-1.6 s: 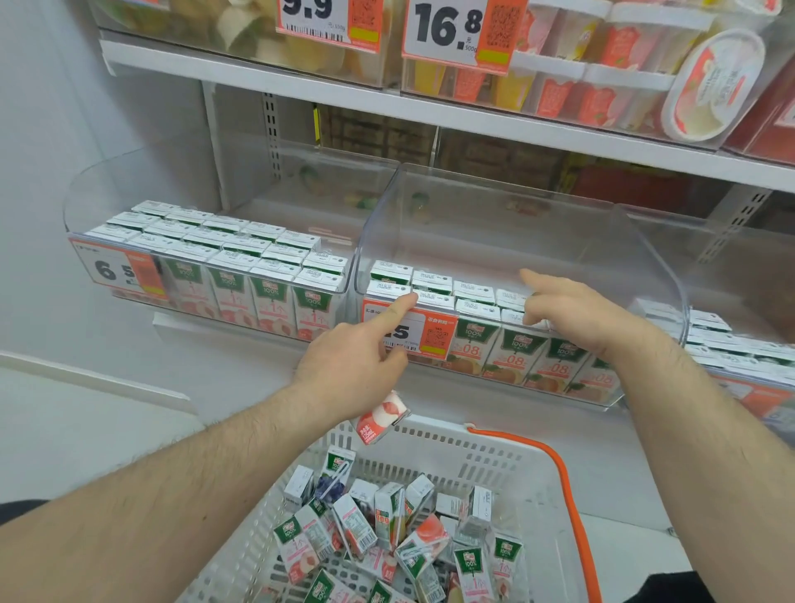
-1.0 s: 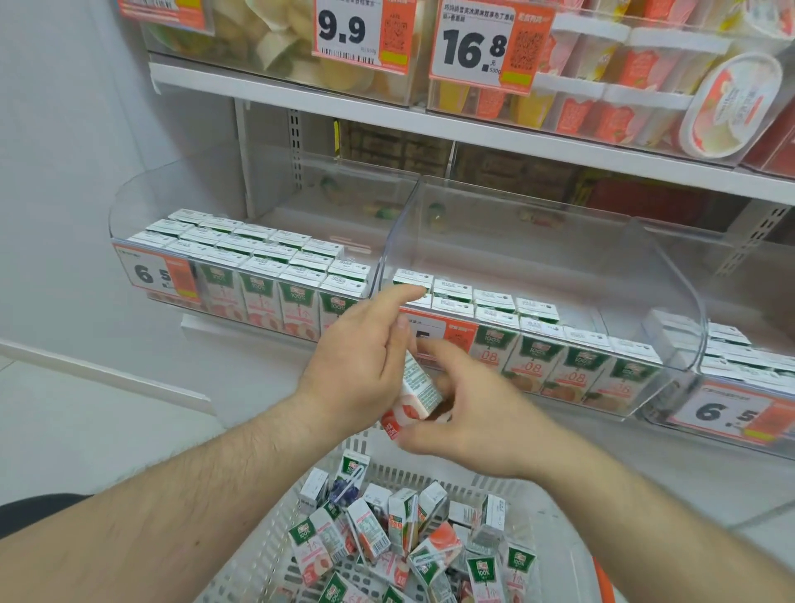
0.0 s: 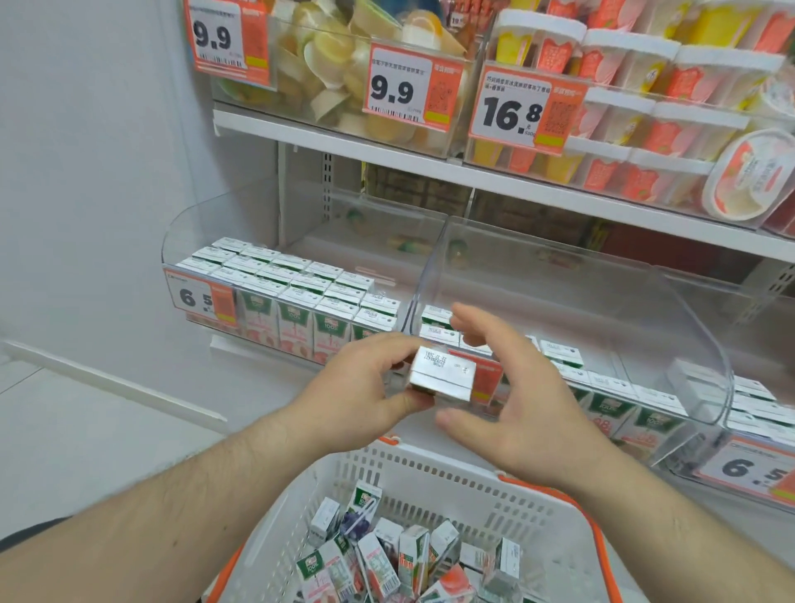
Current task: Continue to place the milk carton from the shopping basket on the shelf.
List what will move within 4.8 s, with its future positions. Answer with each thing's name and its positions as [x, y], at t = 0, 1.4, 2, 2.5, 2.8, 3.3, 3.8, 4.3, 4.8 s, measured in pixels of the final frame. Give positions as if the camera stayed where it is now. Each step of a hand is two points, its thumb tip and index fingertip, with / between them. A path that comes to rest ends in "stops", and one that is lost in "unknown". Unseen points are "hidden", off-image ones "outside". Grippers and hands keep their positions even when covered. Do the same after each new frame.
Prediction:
pink peach juice carton: [441, 377] [384, 303] [387, 291] stops
purple grape juice carton: hidden hidden outside outside outside outside [454, 590] [532, 482] [573, 426]
yellow apple juice carton: hidden hidden outside outside outside outside [379, 546] [435, 457] [480, 491]
left hand: [442, 391]/[453, 338] [373, 358]/[351, 289] [378, 464]/[367, 462] [344, 555]/[330, 568] outside outside/[303, 591] [354, 560]/[393, 519] [457, 395]/[449, 439] [545, 456]/[533, 410]
right hand: [438, 412]/[442, 310] [380, 290]/[375, 280] [397, 413]/[383, 378] [429, 536]/[414, 525] outside outside [474, 602]/[451, 573] [538, 499]/[527, 464] [568, 438]/[576, 407]

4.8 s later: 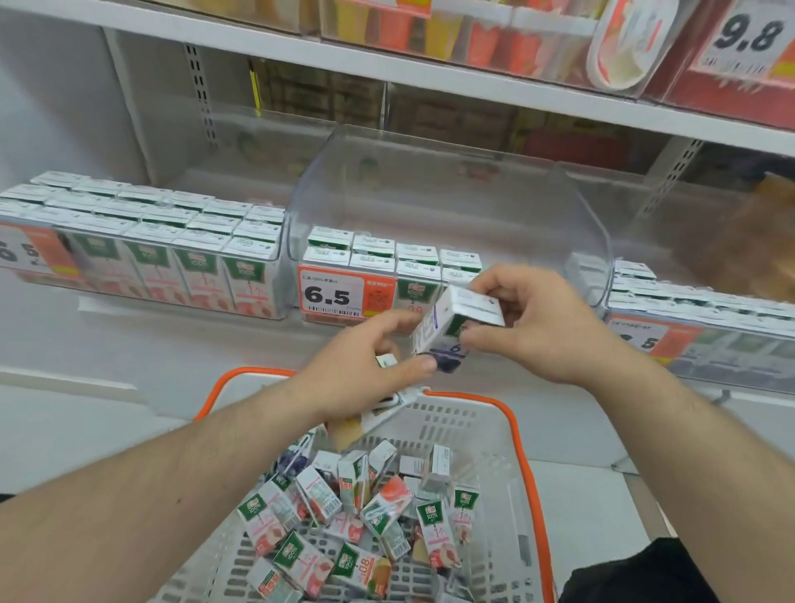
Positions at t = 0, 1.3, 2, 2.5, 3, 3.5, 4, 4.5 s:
purple grape juice carton: [455, 327] [504, 268] [506, 268] [507, 267] [645, 203] [690, 256] [683, 282] [681, 275]
yellow apple juice carton: [370, 408] [372, 388] [387, 377] [380, 375] [495, 363] [576, 389] [581, 384] [507, 357]
left hand: [437, 362]/[431, 321] [423, 314]/[408, 249] [388, 275]/[400, 252] [401, 285]/[403, 245] [521, 284]/[530, 229] [605, 316]/[629, 292] [618, 306]/[630, 290] [465, 261]/[508, 278]
right hand: [459, 342]/[463, 309] [493, 242]/[500, 290] [505, 251]/[494, 235] [494, 244]/[495, 266] [690, 167]/[672, 181] [717, 225]/[698, 233] [655, 224]/[654, 258] [534, 250]/[544, 275]

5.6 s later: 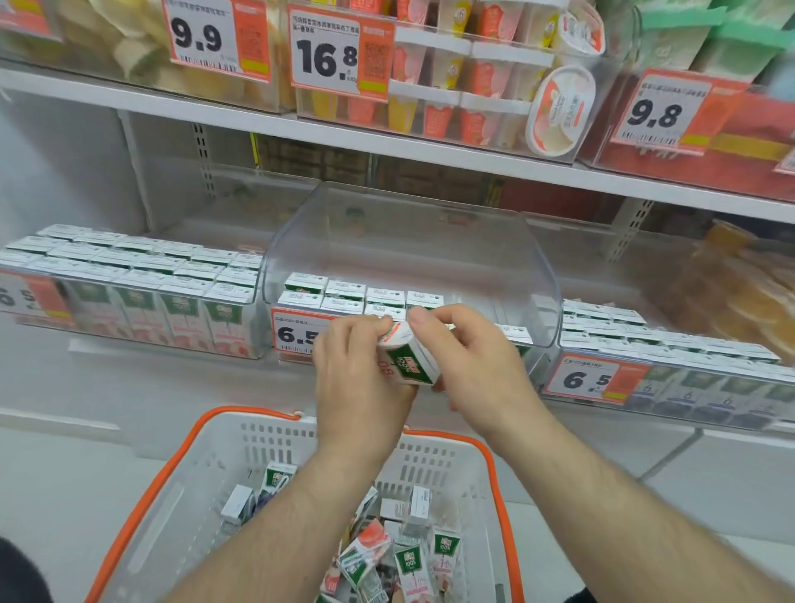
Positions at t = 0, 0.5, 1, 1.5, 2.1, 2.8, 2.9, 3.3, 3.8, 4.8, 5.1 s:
yellow apple juice carton: [407, 356] [486, 279] [458, 308] stops
pink peach juice carton: [415, 573] [415, 573] [415, 573] [415, 573] [415, 573] [415, 573] [415, 573] [411, 574] [398, 553] [299, 349] [205, 278]
purple grape juice carton: hidden hidden hidden hidden hidden outside outside outside outside [216, 381] [86, 364]
left hand: [406, 361]/[390, 328] [423, 380]/[412, 301] [417, 383]/[413, 300] [385, 409]/[405, 343] [381, 403]/[414, 344] [314, 522]/[328, 516] [324, 541]/[335, 537] outside outside/[332, 588] [290, 412]/[300, 366] [204, 316]/[223, 311]
right hand: [408, 316]/[411, 332] [484, 266]/[498, 247] [444, 288]/[455, 313] [460, 252]/[453, 291] [414, 249]/[434, 286] [386, 518]/[401, 540] [399, 556]/[409, 547] [390, 574]/[425, 550] [391, 584]/[397, 536] [266, 366]/[305, 343] [204, 250]/[230, 253]

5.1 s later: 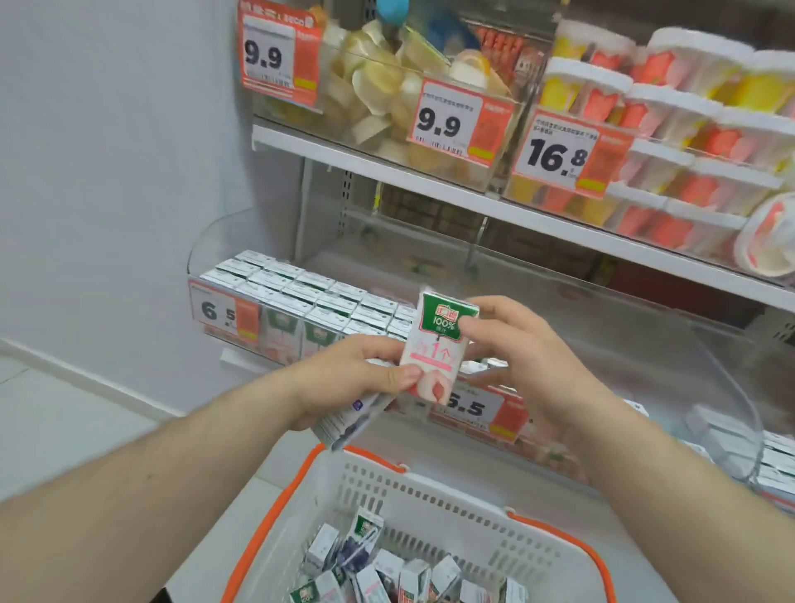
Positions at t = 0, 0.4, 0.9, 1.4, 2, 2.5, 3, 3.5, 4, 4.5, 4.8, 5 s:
pink peach juice carton: [437, 347] [354, 233] [274, 240] [267, 250] stops
purple grape juice carton: [353, 419] [267, 323] [262, 322] [268, 322] [296, 326] [434, 370] [581, 428] [793, 466] outside outside outside outside
left hand: [426, 381]/[434, 377] [297, 273]/[306, 300] [270, 276]/[289, 282] [266, 273]/[293, 281] [262, 250]/[316, 264] [424, 319]/[447, 306] [553, 458]/[559, 415] [771, 480]/[792, 450] [725, 526]/[749, 472] [720, 520]/[758, 467] [688, 547]/[725, 492] [601, 569]/[615, 532]
right hand: [451, 325]/[447, 322] [369, 236]/[367, 241] [273, 243]/[279, 243] [276, 255]/[276, 271] [327, 229]/[320, 244] [412, 414]/[411, 335] [571, 454]/[585, 376] outside/[790, 411] outside outside outside [735, 506]/[724, 504]

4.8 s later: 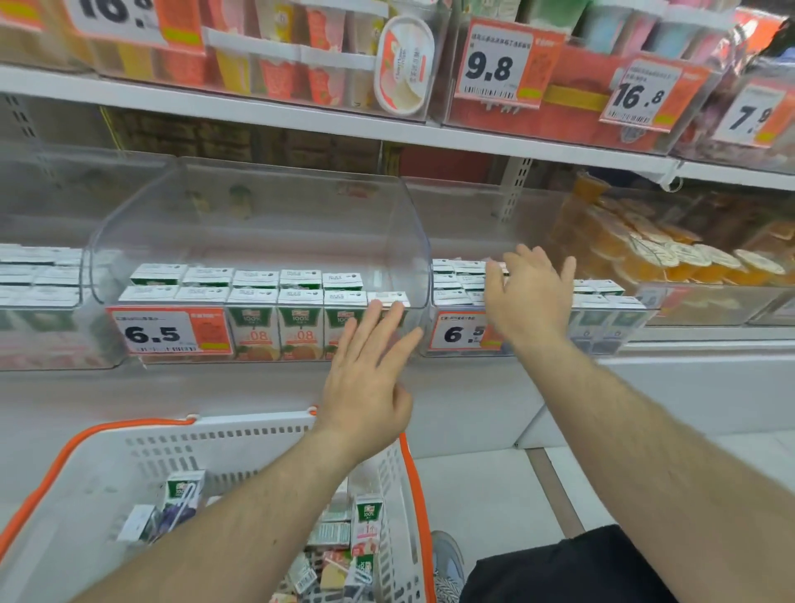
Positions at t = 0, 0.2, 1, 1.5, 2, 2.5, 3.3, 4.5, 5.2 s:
purple grape juice carton: hidden outside outside outside [330, 507] [326, 460] [455, 303] [549, 275] [531, 282]
pink peach juice carton: [287, 540] [287, 540] [287, 540] [289, 535] [241, 494] [300, 459] [407, 335] hidden [299, 407]
left hand: [394, 381]/[416, 325] [337, 429]/[354, 393] outside/[272, 588] [293, 560]/[275, 516] [231, 468]/[240, 471] [338, 485]/[332, 426] [427, 342]/[420, 313] [448, 355]/[453, 284] [248, 297]/[299, 298]
right hand: [496, 263]/[501, 268] [402, 333]/[401, 335] [329, 556]/[349, 566] outside [331, 482]/[331, 480] [290, 434]/[327, 395] [451, 292]/[460, 261] [531, 250]/[561, 264] [295, 405]/[292, 348]

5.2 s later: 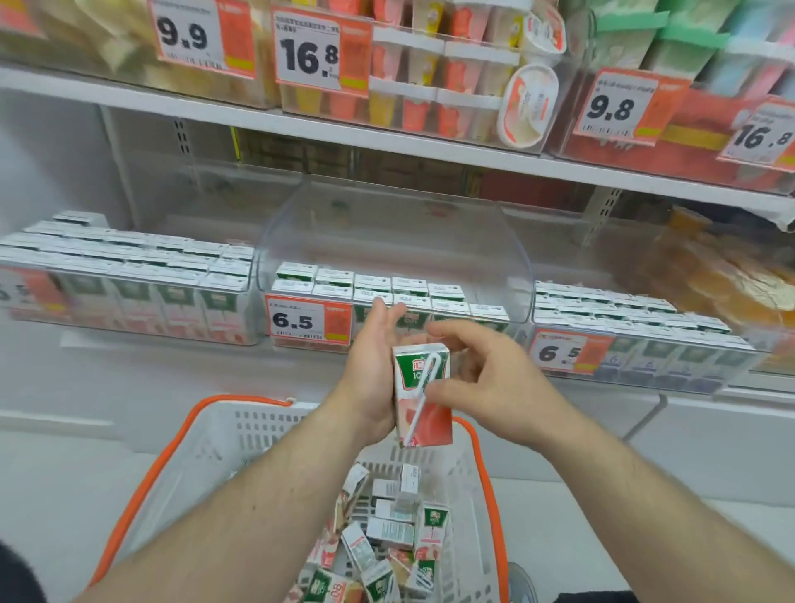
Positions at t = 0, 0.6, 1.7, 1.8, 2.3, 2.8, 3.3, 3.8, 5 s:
pink peach juice carton: [422, 394] [280, 335] [104, 203] [95, 210] [106, 223] [105, 222] [105, 222] [105, 222] hidden
left hand: [384, 296]/[416, 302] [271, 384]/[322, 317] [106, 253]/[35, 242] [104, 253]/[44, 242] [101, 255]/[71, 248] [102, 255]/[75, 241] [102, 263]/[67, 242] [224, 390]/[225, 369] [294, 453]/[261, 449]
right hand: [422, 392]/[418, 343] [296, 363]/[286, 266] [116, 215]/[125, 213] [112, 220]/[121, 223] [115, 221]/[119, 239] [103, 204]/[108, 238] [135, 207]/[152, 224] [212, 348]/[225, 359] [281, 529]/[305, 526]

